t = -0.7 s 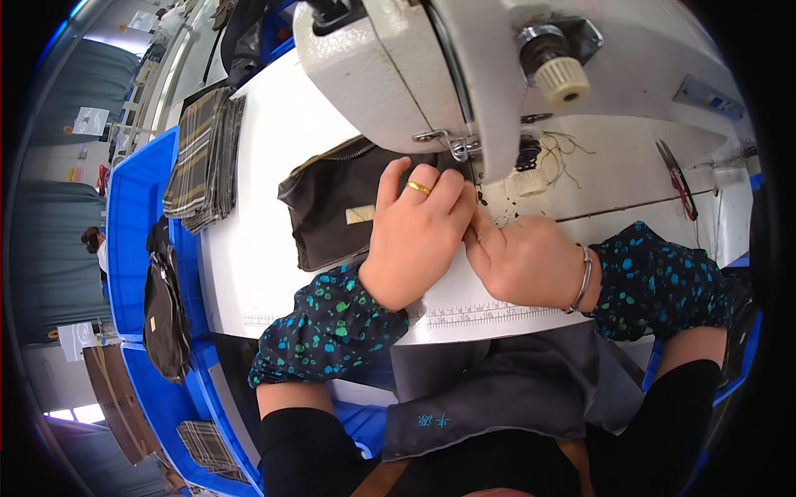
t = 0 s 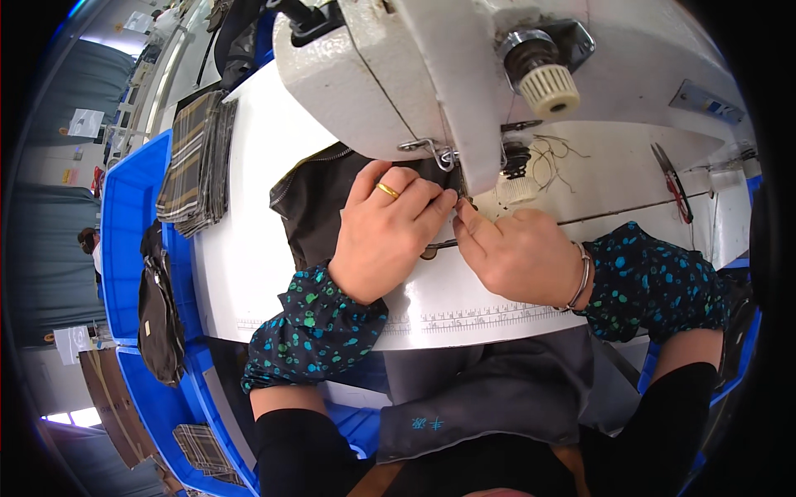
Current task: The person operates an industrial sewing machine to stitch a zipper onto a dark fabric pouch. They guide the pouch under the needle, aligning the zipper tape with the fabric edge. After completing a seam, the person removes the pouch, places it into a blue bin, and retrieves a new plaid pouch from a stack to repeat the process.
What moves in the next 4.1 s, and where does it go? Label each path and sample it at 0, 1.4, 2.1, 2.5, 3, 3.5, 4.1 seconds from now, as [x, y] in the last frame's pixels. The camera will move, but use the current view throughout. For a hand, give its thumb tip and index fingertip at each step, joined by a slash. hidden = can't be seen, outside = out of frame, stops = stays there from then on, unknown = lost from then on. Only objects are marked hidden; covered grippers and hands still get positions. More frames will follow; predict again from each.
dark fabric zipper pouch: [351, 205] [349, 198] [347, 195] [337, 200] [360, 230] [399, 257] [401, 263]
left hand: [426, 218]/[446, 194] [434, 207]/[447, 174] [431, 198]/[450, 169] [415, 195]/[441, 174] [419, 188]/[441, 169] [444, 218]/[438, 176] [445, 241]/[455, 201]
right hand: [483, 251]/[470, 223] [481, 262]/[468, 234] [480, 261]/[468, 234] [477, 258]/[473, 237] [474, 255]/[475, 242] [464, 279]/[454, 260] [471, 301]/[463, 277]

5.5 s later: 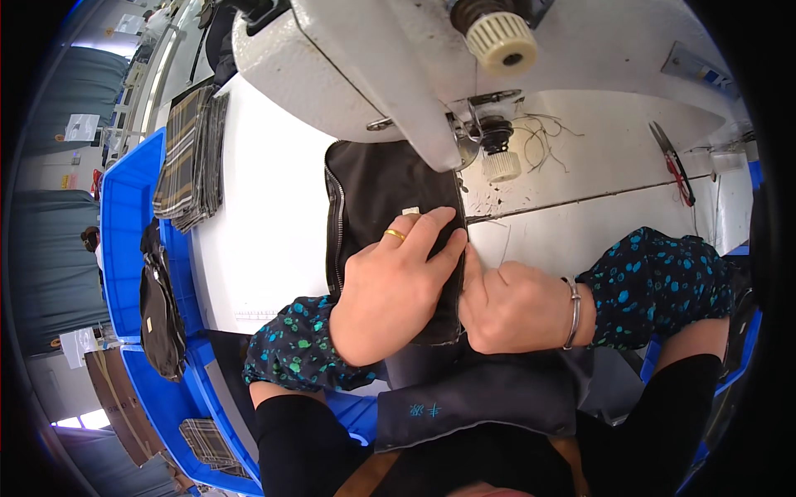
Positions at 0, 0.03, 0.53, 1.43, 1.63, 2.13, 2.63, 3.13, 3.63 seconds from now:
dark fabric zipper pouch: [396, 236] [395, 236] [387, 197] [381, 160] [378, 151] [377, 147] [376, 148] [369, 136] [355, 127]
left hand: [428, 269]/[459, 233] [427, 269]/[459, 233] [422, 203]/[451, 177] [424, 225]/[446, 188] [416, 218]/[440, 177] [421, 209]/[432, 187] [425, 210]/[432, 198] [420, 196]/[432, 174] [389, 168]/[423, 134]
right hand: [482, 299]/[498, 286] [481, 299]/[497, 286] [473, 243]/[472, 220] [477, 231]/[475, 211] [476, 210]/[473, 198] [476, 191]/[473, 182] [473, 212]/[477, 204] [482, 199]/[486, 197] [476, 195]/[484, 194]

